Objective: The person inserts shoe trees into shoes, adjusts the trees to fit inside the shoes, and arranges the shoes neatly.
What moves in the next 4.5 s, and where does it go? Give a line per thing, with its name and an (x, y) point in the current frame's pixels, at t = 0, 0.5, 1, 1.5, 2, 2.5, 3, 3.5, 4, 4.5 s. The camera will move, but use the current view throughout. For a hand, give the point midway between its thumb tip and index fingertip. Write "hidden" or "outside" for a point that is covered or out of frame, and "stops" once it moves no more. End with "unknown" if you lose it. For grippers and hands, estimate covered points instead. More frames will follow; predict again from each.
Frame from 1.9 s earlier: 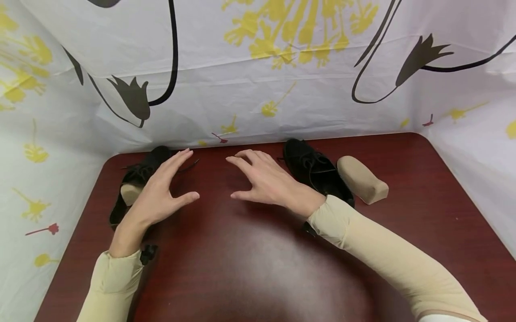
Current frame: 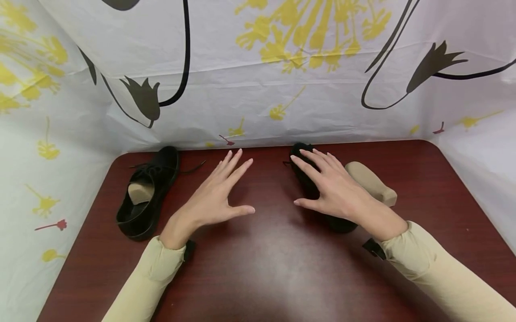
right hand: (298, 180) (312, 176) (331, 177) (346, 176) (360, 176) (378, 181) (382, 189) (382, 195) stops

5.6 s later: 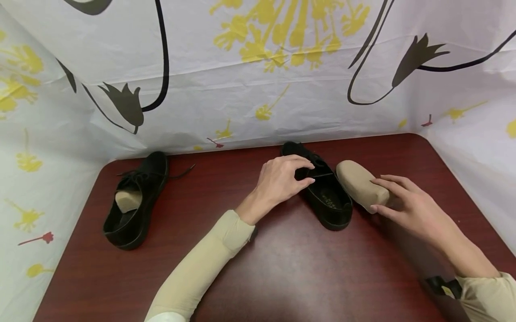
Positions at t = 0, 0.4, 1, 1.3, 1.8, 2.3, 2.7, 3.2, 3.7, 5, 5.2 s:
beige foam shoe tree: (361, 185) (364, 185) (366, 186) (365, 188) (358, 195) (351, 202) (345, 199) (343, 194) (334, 191) (329, 189) (329, 188)
right hand: (377, 195) (379, 194) (383, 194) (383, 199) (376, 205) (368, 208) (365, 201) (367, 192) (351, 189) (345, 190) (341, 189)

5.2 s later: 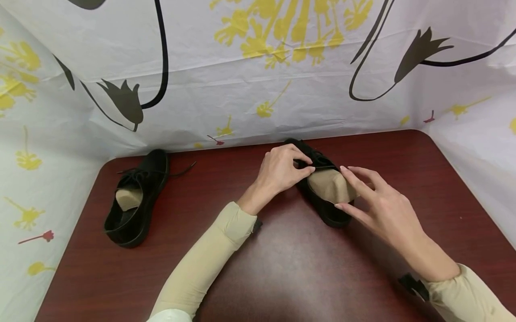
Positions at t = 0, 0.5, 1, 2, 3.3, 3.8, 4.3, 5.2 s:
beige foam shoe tree: (331, 186) (331, 183) (329, 183) (324, 181) stops
right hand: (343, 187) (340, 184) (340, 183) (336, 176) (332, 169) stops

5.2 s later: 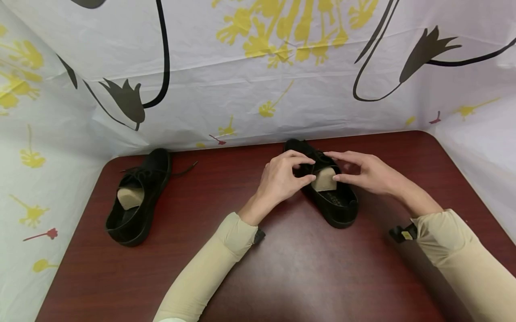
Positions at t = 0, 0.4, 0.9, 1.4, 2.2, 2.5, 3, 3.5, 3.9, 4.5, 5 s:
black lace-up shoe: (322, 183) (323, 183) (323, 183) (323, 183) (322, 184) (318, 185) (311, 187) (296, 193) (285, 196) (266, 201) (247, 203)
beige foam shoe tree: (324, 180) (324, 180) (324, 180) (324, 180) (324, 181) (321, 181) (312, 183) (297, 189) (285, 193) (266, 198) (245, 201)
left hand: (320, 170) (320, 171) (320, 170) (320, 171) (319, 171) (316, 171) (306, 172) (290, 177) (277, 180) (256, 185) (237, 184)
right hand: (335, 166) (334, 166) (333, 165) (333, 166) (331, 164) (329, 165) (322, 166) (307, 172) (296, 175) (276, 180) (257, 181)

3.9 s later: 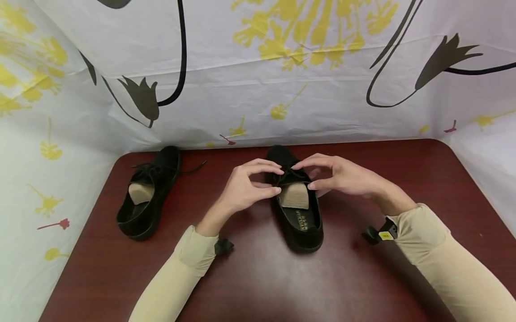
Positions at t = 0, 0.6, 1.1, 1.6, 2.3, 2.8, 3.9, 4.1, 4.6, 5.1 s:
black lace-up shoe: (294, 199) (275, 203) (256, 204) (245, 201) (222, 200) (212, 199) (188, 194) (185, 192) (178, 193) (177, 192)
beige foam shoe tree: (294, 196) (275, 200) (254, 202) (244, 200) (220, 198) (211, 196) (187, 192) (184, 191) (176, 192) (175, 192)
left hand: (287, 182) (265, 186) (246, 185) (235, 182) (210, 181) (201, 178) (179, 171) (176, 170) (170, 171) (166, 171)
right hand: (306, 179) (286, 182) (266, 183) (255, 181) (231, 179) (221, 178) (198, 174) (195, 173) (188, 175) (186, 176)

